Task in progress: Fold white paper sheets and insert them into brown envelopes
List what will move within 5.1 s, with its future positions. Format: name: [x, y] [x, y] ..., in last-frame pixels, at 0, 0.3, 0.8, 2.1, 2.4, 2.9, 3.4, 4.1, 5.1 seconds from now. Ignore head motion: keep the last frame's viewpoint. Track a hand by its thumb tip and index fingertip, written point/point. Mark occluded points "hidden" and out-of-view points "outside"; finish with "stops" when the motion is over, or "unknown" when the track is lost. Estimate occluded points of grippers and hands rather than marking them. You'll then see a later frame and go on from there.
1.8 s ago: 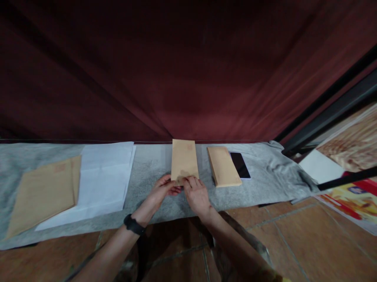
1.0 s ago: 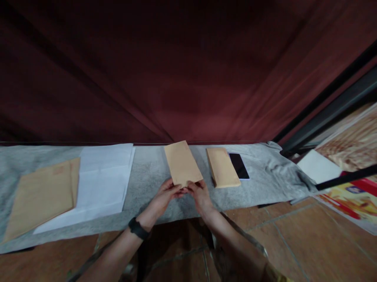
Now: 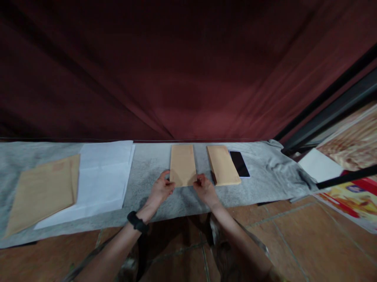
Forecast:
brown envelope: [183, 165] [183, 166] [183, 166] [182, 167] [182, 167] [183, 167] [184, 166] [185, 163] [222, 154]
left hand: [177, 184]/[173, 173] [176, 185]/[173, 173] [176, 186]/[179, 181] [189, 209]/[180, 188] [188, 208]/[180, 188] [186, 207]/[174, 188] [186, 203]/[173, 188] [172, 182]/[168, 173] [192, 177]/[189, 176]
right hand: [194, 183]/[196, 180] [194, 183]/[190, 180] [188, 191]/[181, 183] [190, 198]/[187, 186] [186, 202]/[184, 189] [194, 196]/[193, 186] [199, 188]/[196, 185] [192, 177]/[195, 178] [225, 174]/[226, 178]

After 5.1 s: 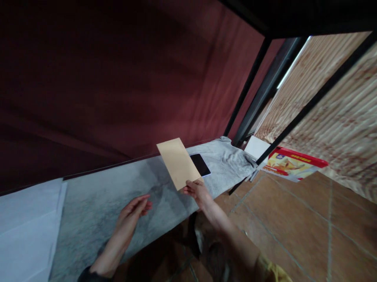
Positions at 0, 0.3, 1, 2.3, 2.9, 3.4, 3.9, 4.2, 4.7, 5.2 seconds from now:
brown envelope: [178, 163] [183, 172] [184, 170] [184, 170] [184, 169] [186, 173] stops
left hand: [148, 198]/[148, 197] [146, 203]/[147, 203] [149, 208]/[150, 208] [168, 192]/[166, 187] [189, 182]/[185, 174] unknown
right hand: [184, 181]/[187, 185] [190, 184]/[193, 187] [191, 182]/[190, 186] [204, 176]/[203, 175] [203, 179]/[200, 181] [179, 183]/[174, 182] [139, 211]/[130, 212] [135, 217]/[130, 210] [135, 218]/[129, 209] [73, 220]/[72, 218]

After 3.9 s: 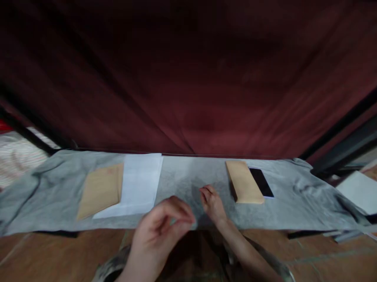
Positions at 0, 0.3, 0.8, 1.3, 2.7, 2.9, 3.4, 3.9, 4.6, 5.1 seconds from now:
white paper sheet: [137, 186] [137, 186] [137, 186] [137, 186] [197, 189] [196, 189] stops
left hand: [182, 221]/[179, 224] [143, 198]/[139, 211] [95, 194]/[93, 205] [112, 180]/[117, 178] [165, 189]/[165, 192] [173, 189]/[171, 196] [193, 193]/[191, 179] [192, 196]/[183, 182] [191, 179]/[190, 172] [193, 182]/[187, 171]
right hand: [204, 194]/[197, 192] [198, 198]/[195, 190] [197, 198]/[194, 190] [167, 179]/[167, 178] [213, 185]/[211, 185] [216, 186]/[215, 178] [192, 196]/[190, 184] [208, 189]/[211, 179] [195, 183]/[196, 173] [201, 179]/[204, 170]

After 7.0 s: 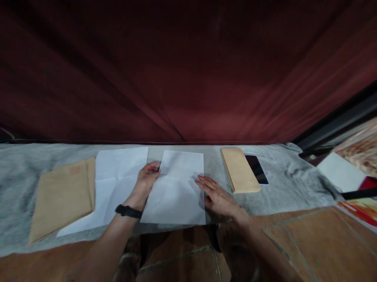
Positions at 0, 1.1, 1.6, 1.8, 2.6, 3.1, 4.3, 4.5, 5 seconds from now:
white paper sheet: [178, 186] [182, 182] [186, 183] [187, 183] [188, 182] [188, 175] [187, 170] stops
right hand: [208, 200]/[196, 182] [208, 201]/[200, 199] [207, 198]/[202, 198] [208, 198]/[203, 198] [209, 184]/[208, 184] [210, 174]/[209, 176] [209, 170]/[211, 174] stops

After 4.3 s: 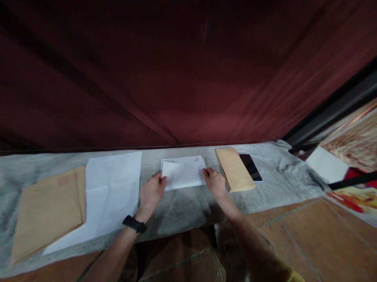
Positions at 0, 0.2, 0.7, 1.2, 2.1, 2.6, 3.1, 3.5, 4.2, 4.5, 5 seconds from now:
left hand: [164, 178]/[162, 182] [165, 177]/[162, 181] [164, 174]/[162, 178] [165, 178]/[162, 185] [163, 177]/[162, 181] [163, 177]/[160, 181] [164, 178]/[160, 180] [177, 182]/[178, 175] [189, 194]/[188, 179] [184, 193]/[186, 180] [183, 192]/[180, 177]
right hand: [205, 171]/[207, 175] [205, 170]/[206, 175] [205, 173]/[207, 176] [206, 173]/[208, 176] [205, 173]/[208, 174] [205, 172]/[208, 173] [204, 173]/[208, 173] [204, 173]/[208, 173] [200, 172]/[202, 170] [180, 183]/[181, 172] [188, 183]/[190, 170]

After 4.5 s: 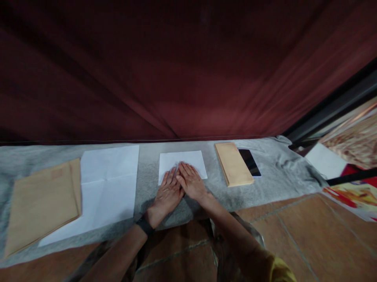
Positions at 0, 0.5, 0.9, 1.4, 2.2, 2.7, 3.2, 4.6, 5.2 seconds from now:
left hand: [182, 187]/[184, 174] [181, 186]/[178, 171] [174, 185]/[167, 172] [186, 171]/[184, 159] [176, 173]/[170, 161] [176, 174]/[168, 162] [170, 176]/[165, 163] [184, 193]/[182, 177] [183, 178]/[183, 165]
right hand: [178, 178]/[179, 166] [185, 177]/[188, 164] [194, 177]/[197, 164] [195, 177]/[199, 164] [180, 179]/[181, 167] [187, 177]/[189, 165] [195, 176]/[198, 164] [186, 180]/[187, 168] [188, 179]/[189, 167]

